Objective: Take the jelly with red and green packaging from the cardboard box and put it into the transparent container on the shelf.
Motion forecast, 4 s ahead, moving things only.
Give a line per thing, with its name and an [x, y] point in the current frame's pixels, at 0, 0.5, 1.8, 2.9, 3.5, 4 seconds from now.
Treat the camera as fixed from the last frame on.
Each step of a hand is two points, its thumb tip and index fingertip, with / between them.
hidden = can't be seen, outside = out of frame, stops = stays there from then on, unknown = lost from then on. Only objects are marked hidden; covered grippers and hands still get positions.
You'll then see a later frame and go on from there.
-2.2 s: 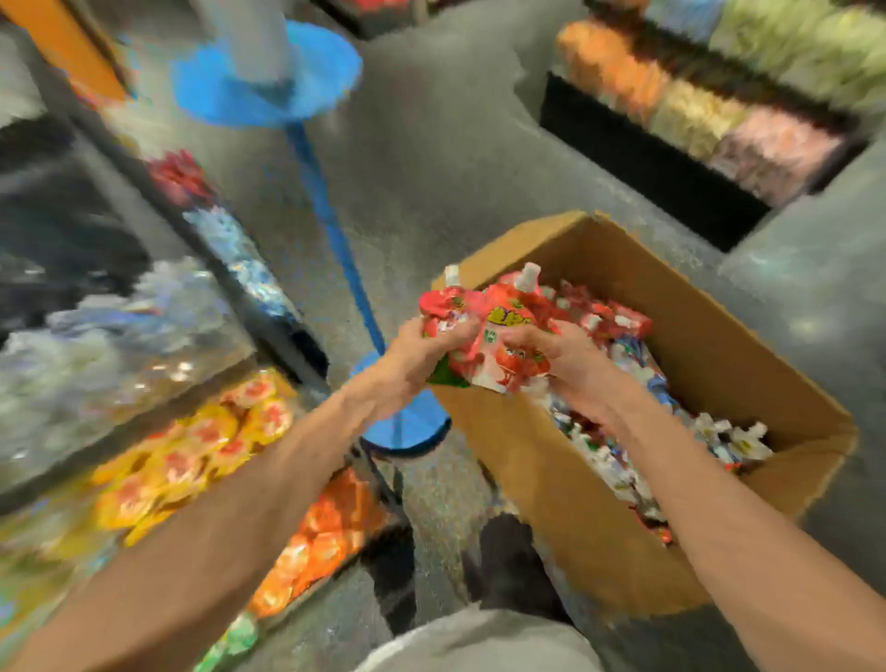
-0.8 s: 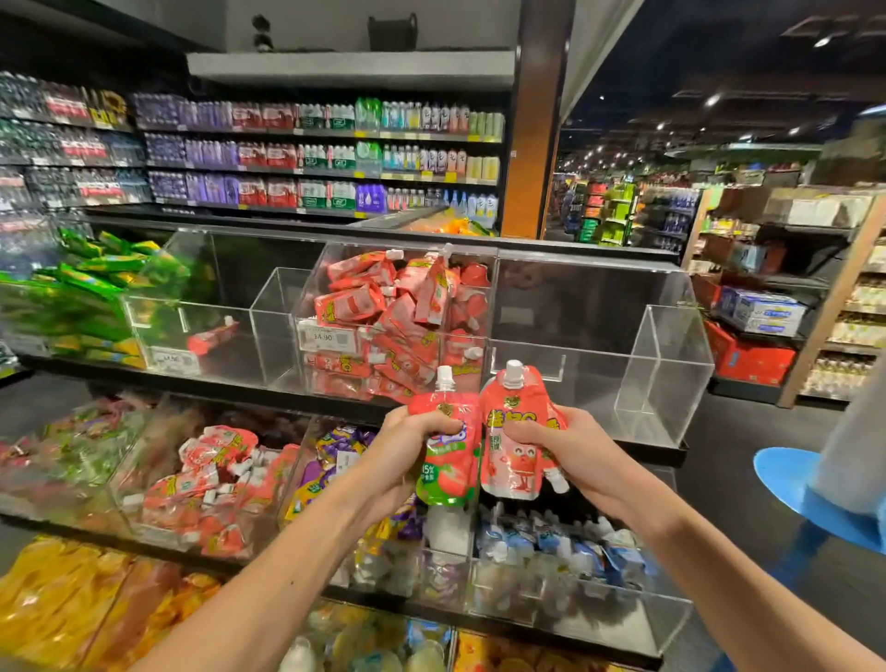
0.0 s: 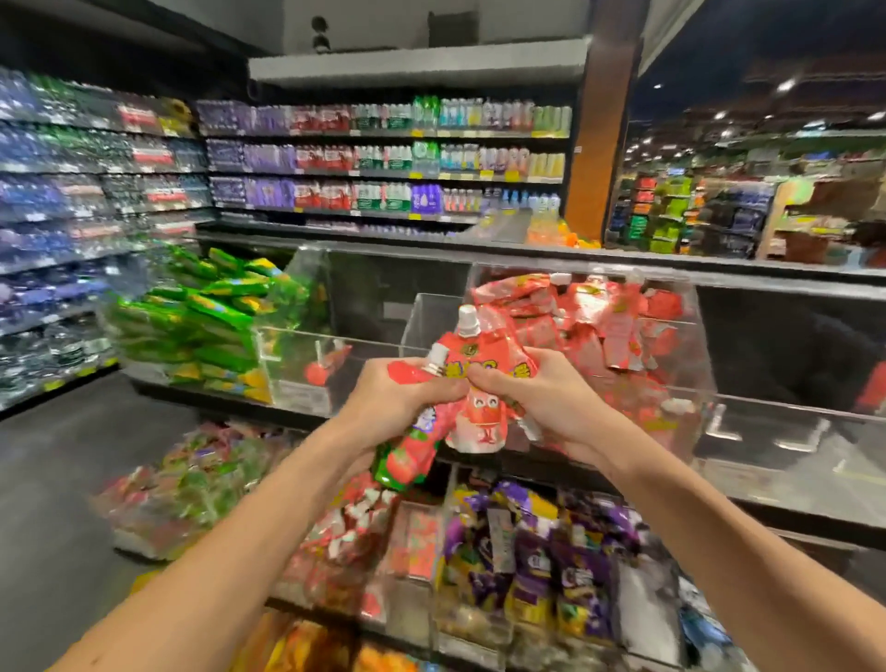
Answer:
red and green jelly pouch: [415, 436] [292, 339] [319, 306] [314, 303] [312, 309] [314, 312]
bunch of red jelly pouches: [485, 381] [354, 298] [371, 352] [378, 327] [394, 377] [379, 381]
left hand: [468, 394]/[464, 388] [334, 301]/[328, 301] [348, 284]/[349, 287] [343, 272]/[333, 261] [339, 278]/[327, 265] [339, 282]/[332, 266]
right hand: [475, 375]/[472, 375] [342, 305]/[352, 306] [365, 340]/[370, 350] [364, 268]/[380, 301] [388, 351]/[393, 361] [381, 361]/[385, 377]

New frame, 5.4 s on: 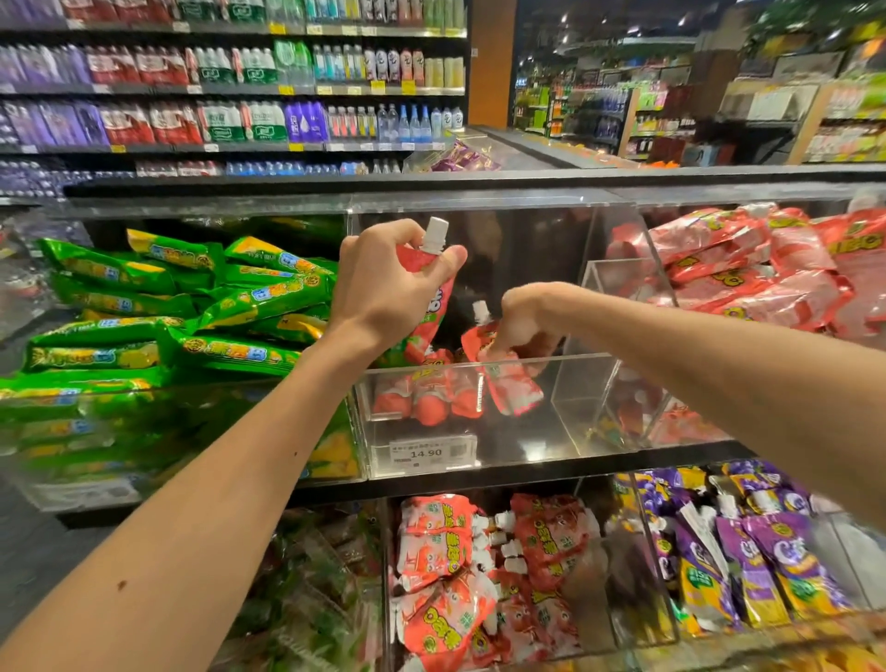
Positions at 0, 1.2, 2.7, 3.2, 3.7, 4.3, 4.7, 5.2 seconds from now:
red and green jelly pouch: [424, 305] [724, 244] outside [832, 340] [839, 353] hidden hidden hidden
bunch of red jelly pouches: [498, 371] [477, 391] [477, 391] [477, 391] hidden hidden hidden hidden
left hand: [462, 242]/[432, 270] [712, 106]/[761, 169] outside [846, 341]/[817, 342] [866, 343]/[826, 334] outside outside outside
right hand: [489, 360]/[505, 361] [746, 232]/[714, 232] outside [848, 324]/[834, 334] [833, 345]/[825, 355] outside outside outside

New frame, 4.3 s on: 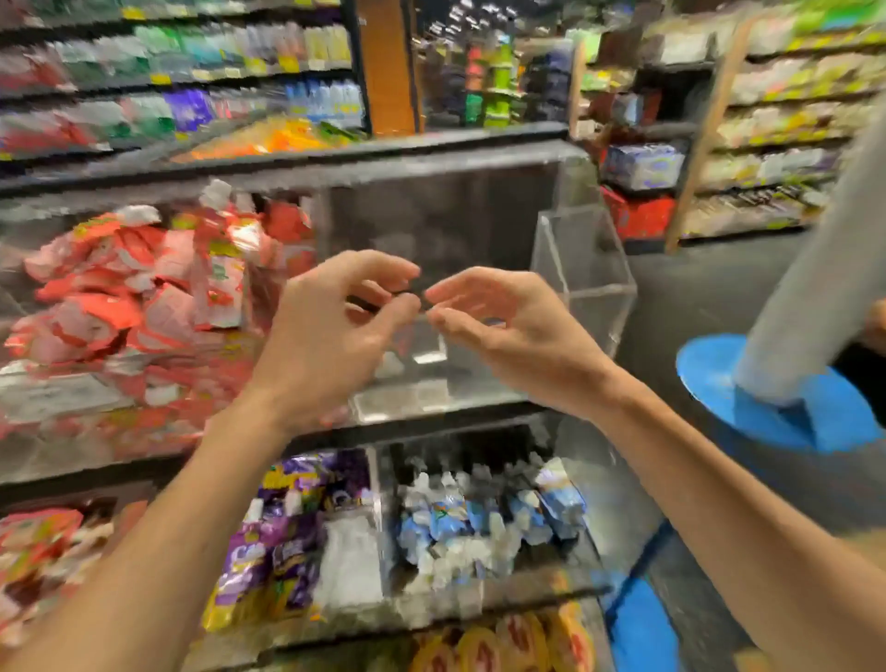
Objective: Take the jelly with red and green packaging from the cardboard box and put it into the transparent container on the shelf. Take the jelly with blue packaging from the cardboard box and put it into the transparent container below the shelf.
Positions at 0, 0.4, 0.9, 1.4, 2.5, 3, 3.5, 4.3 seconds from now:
left hand: [418, 295]/[426, 268] outside outside outside outside outside outside outside
right hand: [439, 318]/[425, 307] outside outside outside outside outside outside outside

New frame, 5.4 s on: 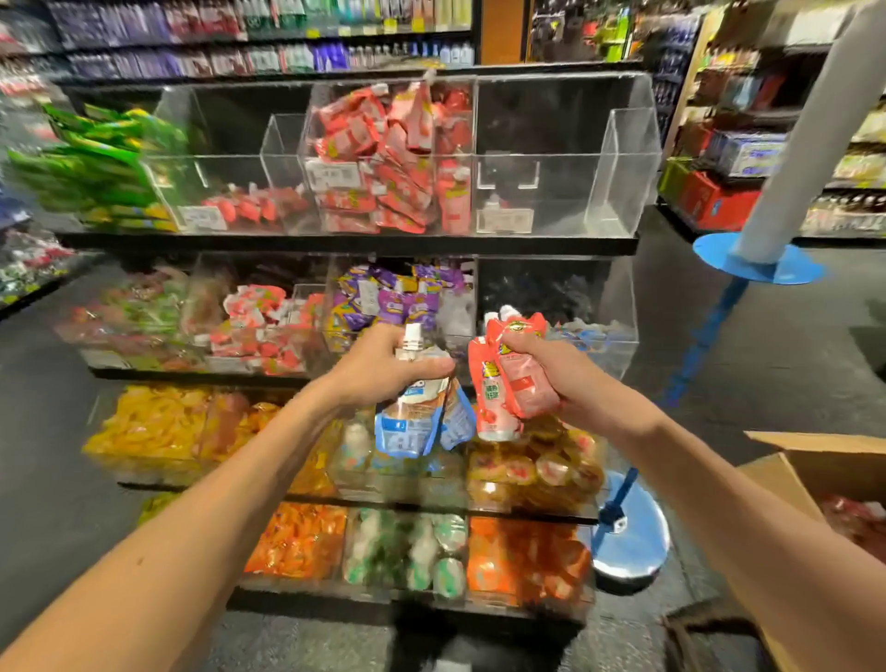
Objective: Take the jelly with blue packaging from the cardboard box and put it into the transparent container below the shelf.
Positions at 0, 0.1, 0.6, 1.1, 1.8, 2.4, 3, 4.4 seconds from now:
bunch of red jelly pouches: [508, 377] [490, 375] [520, 306] [441, 224] [252, 171] [282, 114] [333, 189] [303, 206]
blue jelly pouch: [413, 405] [400, 399] [451, 331] [367, 243] [142, 196] [135, 145] [159, 137] [159, 129]
blue jelly pouch: [454, 416] [440, 408] [475, 356] [388, 267] [161, 221] [158, 176] [174, 166] [171, 158]
left hand: [453, 363]/[427, 376] [439, 359]/[412, 373] [498, 278]/[492, 287] [407, 190]/[396, 196] [164, 148]/[159, 148] [153, 104]/[139, 102] [171, 100]/[161, 98] [168, 88]/[170, 89]
right hand: [500, 341]/[488, 360] [481, 333]/[469, 359] [505, 258]/[492, 283] [412, 185]/[405, 191] [156, 132]/[165, 149] [190, 67]/[205, 87] [258, 158]/[262, 166] [212, 168]/[215, 165]

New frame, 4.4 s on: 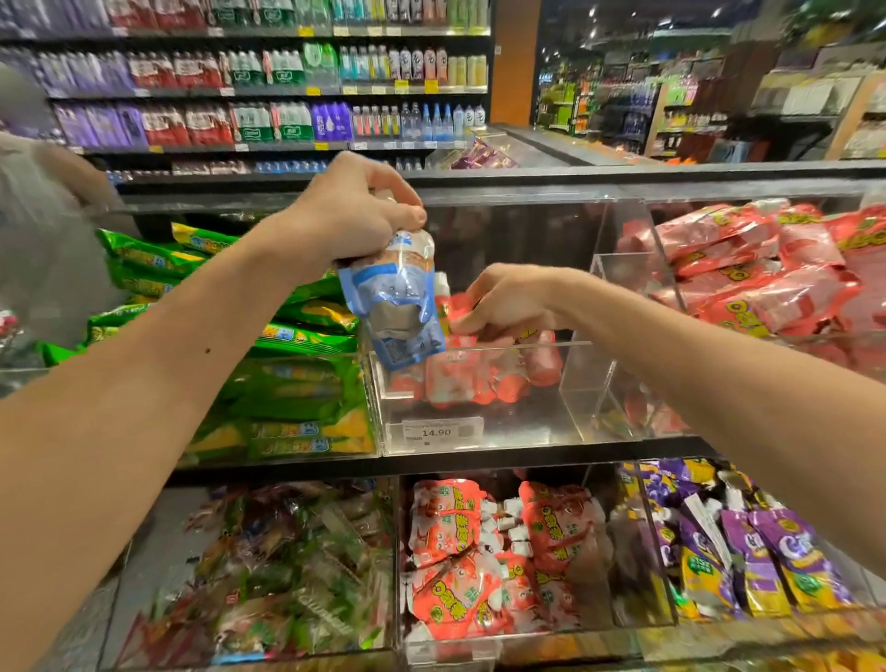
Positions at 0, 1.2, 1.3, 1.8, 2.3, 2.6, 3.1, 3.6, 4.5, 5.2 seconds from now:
bunch of red jelly pouches: [478, 339] [400, 345] [400, 345] [400, 345] hidden hidden hidden hidden hidden hidden
blue jelly pouch: [393, 284] [644, 406] [716, 453] outside outside outside outside outside outside outside
blue jelly pouch: [413, 335] [709, 429] [804, 485] outside outside outside outside outside outside outside
left hand: [429, 211]/[426, 211] [682, 207]/[624, 215] [770, 297]/[699, 315] outside outside outside outside outside outside outside
right hand: [453, 334]/[465, 331] [636, 418]/[599, 397] [710, 494]/[677, 444] outside outside outside outside outside outside outside

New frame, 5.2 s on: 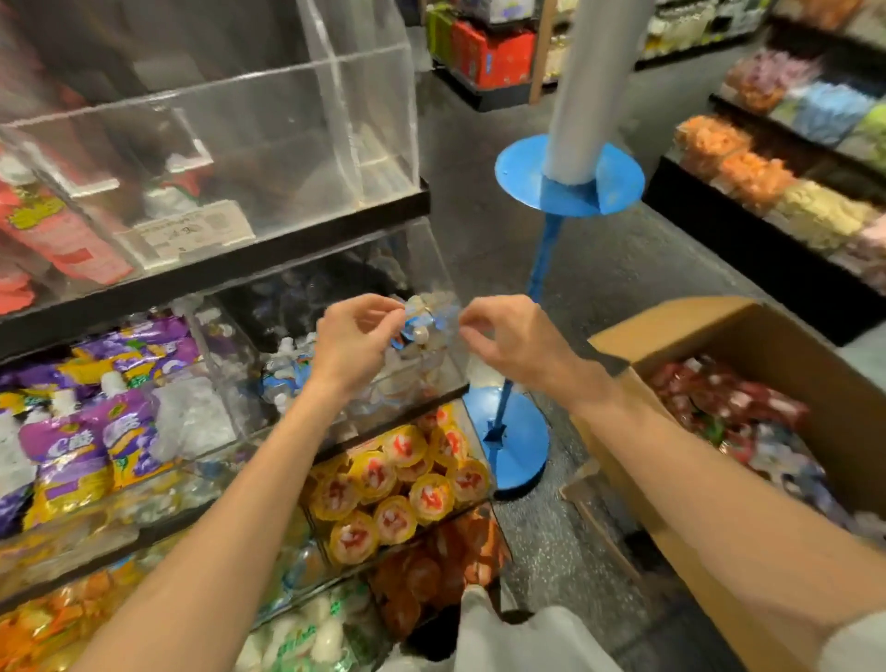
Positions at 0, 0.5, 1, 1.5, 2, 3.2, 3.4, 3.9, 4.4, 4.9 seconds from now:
blue jelly pouch: hidden hidden [758, 530] [758, 530] [782, 545] [805, 437] [825, 411] [822, 391] [560, 409] [372, 533]
bunch of blue jelly pouches: hidden hidden [783, 549] [783, 549] [785, 550] [861, 419] [868, 426] [836, 363] [606, 368] [485, 428]
left hand: [404, 312]/[408, 310] [780, 514]/[778, 515] [761, 502]/[754, 502] [765, 581]/[740, 538] [767, 575]/[747, 549] [789, 435]/[759, 427] [800, 409]/[798, 406] [809, 380]/[802, 366] [548, 374]/[548, 363] [374, 481]/[323, 376]
right hand: [464, 328]/[462, 327] [784, 546]/[792, 527] [835, 569]/[831, 570] [783, 583]/[824, 594] [808, 553]/[816, 583] [864, 433]/outside [874, 422]/[880, 446] [871, 343]/[847, 364] [603, 299]/[631, 349] [422, 414]/[474, 411]

